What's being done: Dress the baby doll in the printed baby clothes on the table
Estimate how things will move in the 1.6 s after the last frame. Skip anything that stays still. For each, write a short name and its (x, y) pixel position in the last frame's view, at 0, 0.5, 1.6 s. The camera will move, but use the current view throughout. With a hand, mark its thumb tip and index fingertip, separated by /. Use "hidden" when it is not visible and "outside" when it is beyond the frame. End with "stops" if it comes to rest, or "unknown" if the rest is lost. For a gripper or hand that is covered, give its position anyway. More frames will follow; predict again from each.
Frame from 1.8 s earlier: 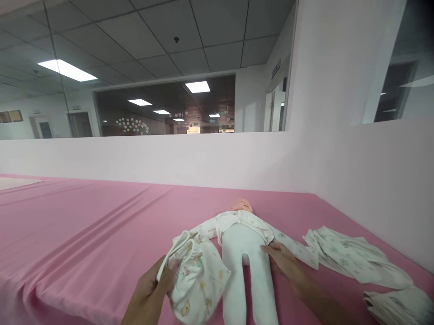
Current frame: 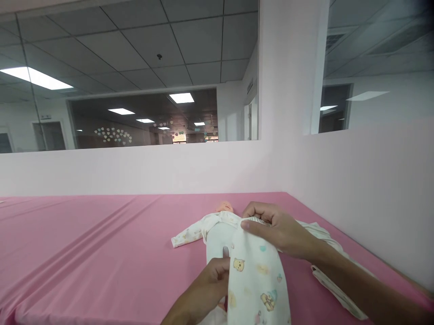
white printed baby pants: (255, 280) (237, 273) (229, 290)
left hand: (254, 285)/(256, 295) (192, 221)/(199, 236) (206, 243)/(201, 258)
right hand: (240, 224)/(247, 232) (241, 232)/(252, 238) (226, 249)/(239, 257)

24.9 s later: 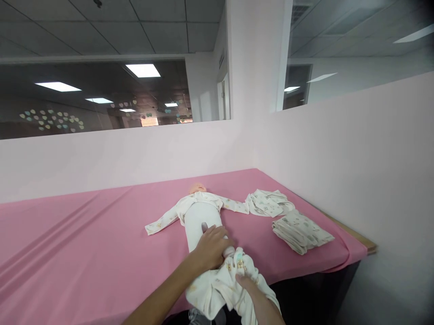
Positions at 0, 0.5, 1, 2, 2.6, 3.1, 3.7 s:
white printed baby pants: (227, 283) (239, 274) (227, 273) (223, 273) (220, 266) (213, 279) (207, 276)
left hand: (225, 254)/(233, 249) (240, 277)/(235, 246) (245, 299)/(237, 254) (218, 254)/(224, 260) (213, 268)/(218, 256) (193, 280)/(193, 283) (193, 254)/(191, 256)
right hand: (236, 271)/(234, 271) (239, 256)/(234, 252) (248, 250)/(226, 252) (232, 267)/(226, 264) (235, 278)/(228, 267) (229, 239)/(225, 245) (208, 259)/(205, 257)

